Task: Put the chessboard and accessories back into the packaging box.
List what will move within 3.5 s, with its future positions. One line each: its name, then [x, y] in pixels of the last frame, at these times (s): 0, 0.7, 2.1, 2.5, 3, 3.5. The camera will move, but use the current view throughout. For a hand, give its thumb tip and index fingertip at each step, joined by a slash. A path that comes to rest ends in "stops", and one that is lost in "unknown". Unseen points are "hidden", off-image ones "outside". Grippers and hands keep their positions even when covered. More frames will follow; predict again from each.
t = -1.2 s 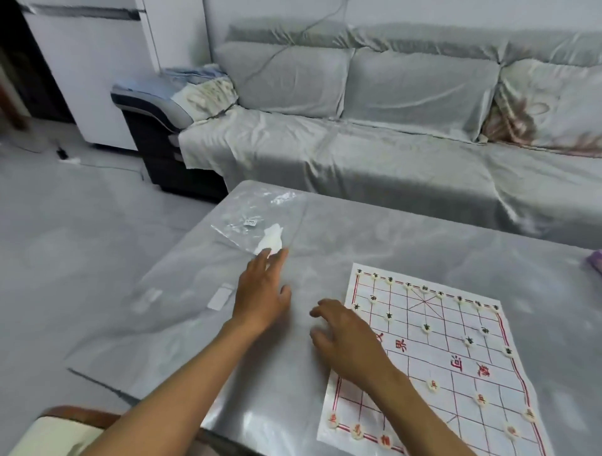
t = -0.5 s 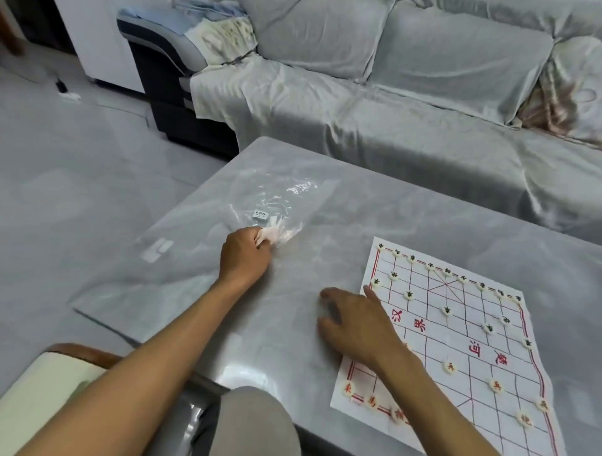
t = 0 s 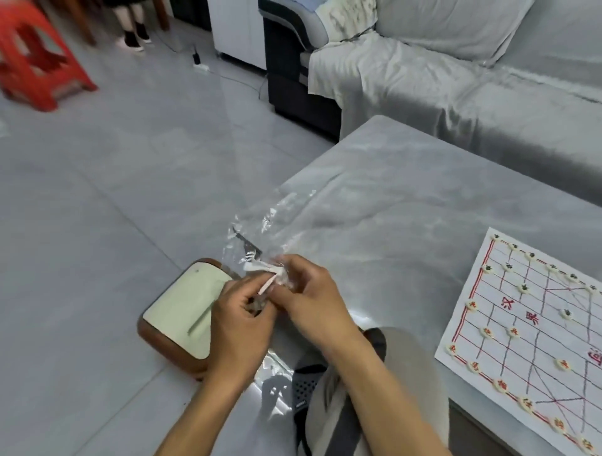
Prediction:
clear plastic bag with white paper scrap: [263, 246] [223, 332] [198, 328] hidden hidden hidden
cream trash can lid: [188, 308] [188, 308] [178, 286] [205, 305] [220, 310] [217, 309]
left hand: [275, 294]/[286, 271] [235, 331]/[229, 303] [196, 321]/[178, 293] [199, 319]/[184, 290] [216, 328]/[205, 295] [207, 324]/[178, 294]
right hand: [268, 288]/[264, 263] [237, 329]/[230, 325] [232, 336]/[224, 336] [235, 342]/[229, 343] [230, 342]/[225, 334] [234, 342]/[229, 338]

